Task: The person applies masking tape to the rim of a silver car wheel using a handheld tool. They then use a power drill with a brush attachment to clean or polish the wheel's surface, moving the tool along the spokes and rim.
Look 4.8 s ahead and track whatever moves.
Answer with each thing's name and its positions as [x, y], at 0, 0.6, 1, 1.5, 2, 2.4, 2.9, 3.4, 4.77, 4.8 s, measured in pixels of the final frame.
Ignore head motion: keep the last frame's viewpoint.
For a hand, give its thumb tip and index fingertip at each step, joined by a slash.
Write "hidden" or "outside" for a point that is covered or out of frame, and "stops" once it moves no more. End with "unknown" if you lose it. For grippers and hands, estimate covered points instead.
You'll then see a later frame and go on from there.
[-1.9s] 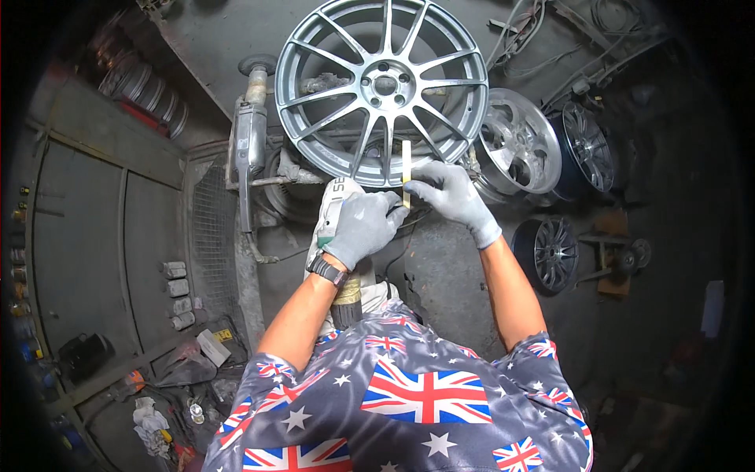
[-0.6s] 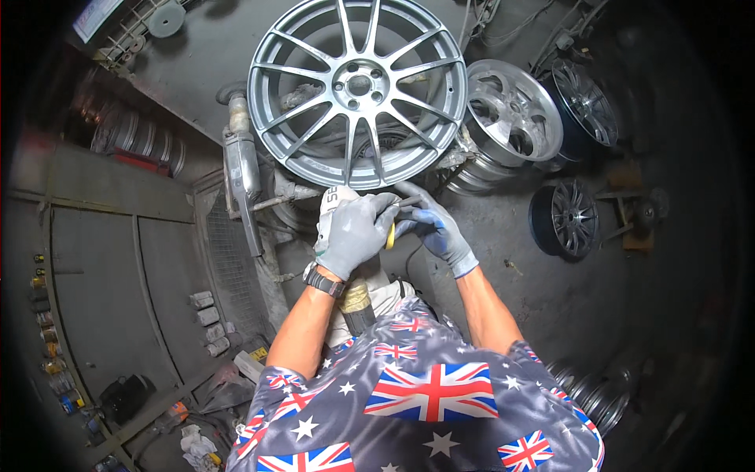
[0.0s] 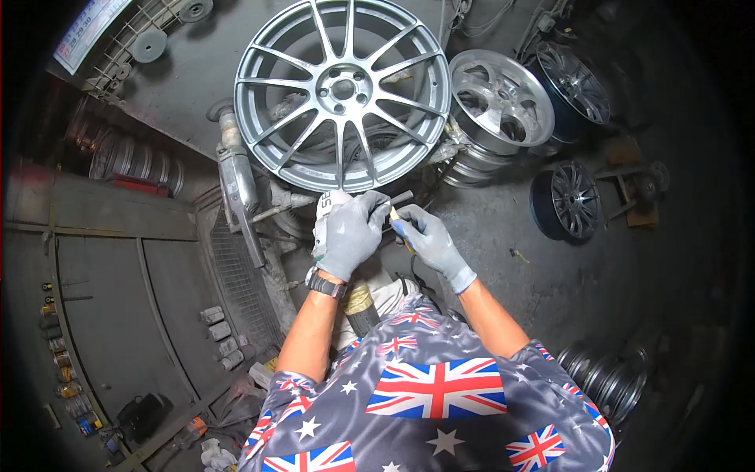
roll of yellow masking tape: [403, 236] [408, 245] [409, 250] [391, 186] [407, 229] [404, 238] [405, 240] [401, 240] stops
left hand: [385, 207]/[384, 202] [376, 217]/[387, 201] [374, 222]/[389, 200] [380, 216]/[388, 206] [374, 219]/[388, 205] [375, 219]/[382, 199] [368, 219]/[369, 208] [371, 221]/[369, 212] [374, 217]/[368, 208] [375, 217]/[369, 205]
right hand: [395, 223]/[391, 220] [402, 232]/[396, 226] [397, 234]/[393, 218] [397, 161]/[378, 161] [403, 218]/[400, 215] [405, 223]/[397, 219] [399, 223]/[392, 217] [397, 228]/[393, 219] [391, 238]/[389, 218] [392, 237]/[390, 217]

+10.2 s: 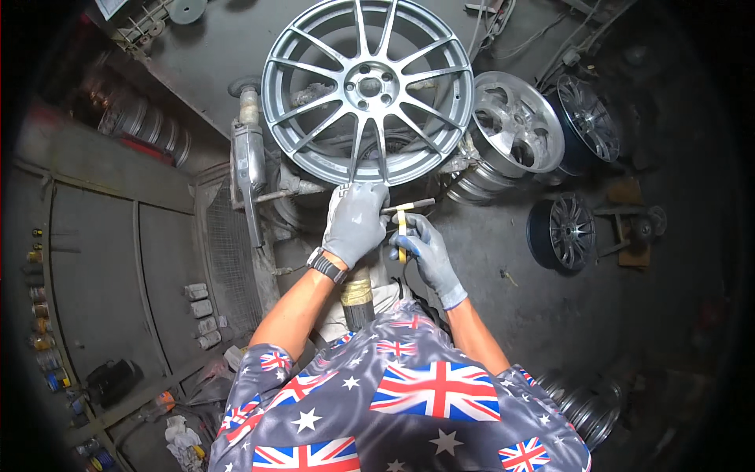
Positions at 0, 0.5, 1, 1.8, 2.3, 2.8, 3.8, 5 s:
roll of yellow masking tape: [402, 242] [404, 248] [410, 245] [410, 245] [409, 244] [410, 241] [414, 242] [418, 238]

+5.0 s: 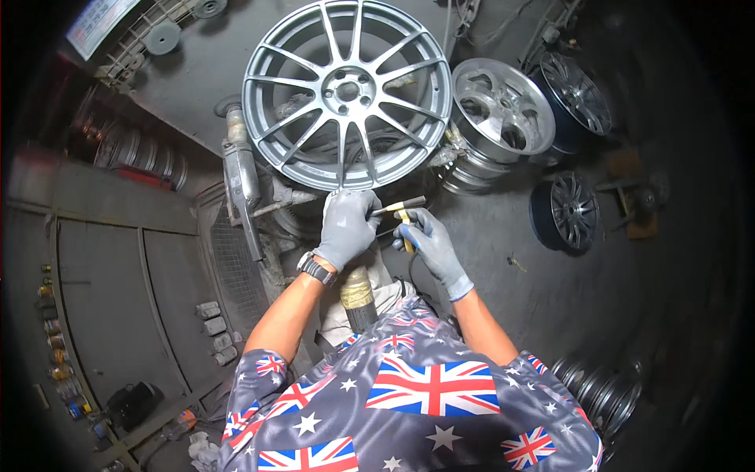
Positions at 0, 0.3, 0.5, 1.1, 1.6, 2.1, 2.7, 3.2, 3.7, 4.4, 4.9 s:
roll of yellow masking tape: [407, 236] [402, 234] [397, 237] [392, 245] [445, 202] [434, 83] outside outside stops
angle grinder with a thin sanding rod: [350, 256] [347, 254] [348, 254] [340, 261] [344, 260] [339, 260] [317, 261] [311, 251] [314, 258] [321, 282] [350, 275]
left hand: [377, 215]/[375, 209] [377, 219]/[388, 192] [367, 220]/[390, 196] [363, 223]/[374, 201] [395, 208]/[377, 207] [380, 207]/[367, 195] [343, 201]/[333, 195] [331, 197]/[319, 194] [325, 199]/[321, 194] [319, 229]/[318, 226] [365, 287]/[341, 258]
right hand: [402, 227]/[398, 217] [399, 213]/[395, 216] [397, 201]/[395, 214] [409, 215]/[392, 221] [441, 212]/[438, 219] [436, 111]/[430, 105] outside outside outside [337, 286]/[332, 264] [340, 272]/[344, 243]

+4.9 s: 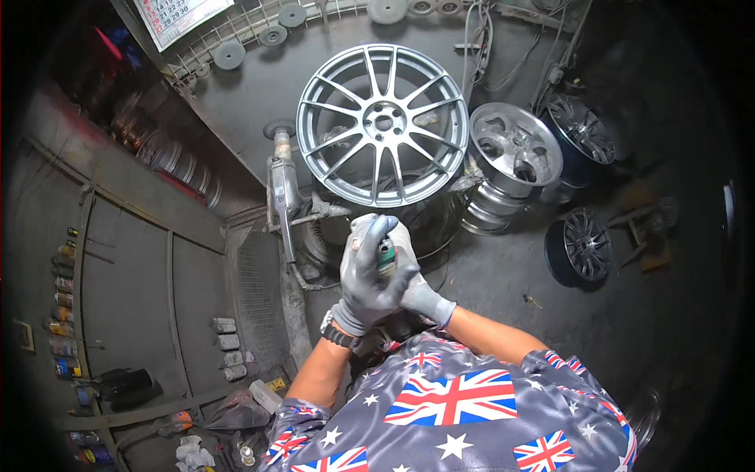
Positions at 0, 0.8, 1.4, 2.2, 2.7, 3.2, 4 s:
angle grinder with a thin sanding rod: [385, 260] [504, 238] [467, 230] [551, 186] [523, 171] [484, 144] [471, 143]
left hand: [401, 251]/[386, 218] [481, 305]/[466, 264] [458, 301]/[453, 271] [372, 220]/[370, 215] [340, 162]/[339, 173] [459, 155]/[463, 145] [450, 129]/[469, 139]
right hand: [372, 268]/[377, 245] [491, 250]/[504, 234] [453, 236]/[486, 199] [519, 200]/[549, 171] [498, 196]/[520, 152] [471, 169]/[484, 121] [457, 181]/[465, 150]

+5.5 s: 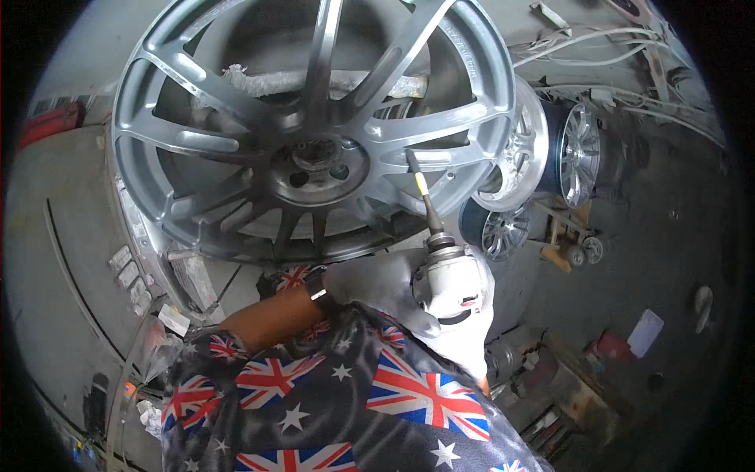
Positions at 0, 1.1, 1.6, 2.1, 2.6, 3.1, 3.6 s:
left hand: [434, 335]/[467, 284] [430, 333]/[463, 276] [447, 327]/[474, 268] [428, 332]/[461, 281] [443, 332]/[473, 281] [434, 331]/[465, 277] [455, 330]/[481, 276]
right hand: [460, 360]/[473, 344] [421, 297]/[442, 260] [449, 270]/[453, 249] [435, 269]/[439, 252] [429, 268]/[432, 252] [436, 267]/[444, 247] [432, 271]/[443, 245]

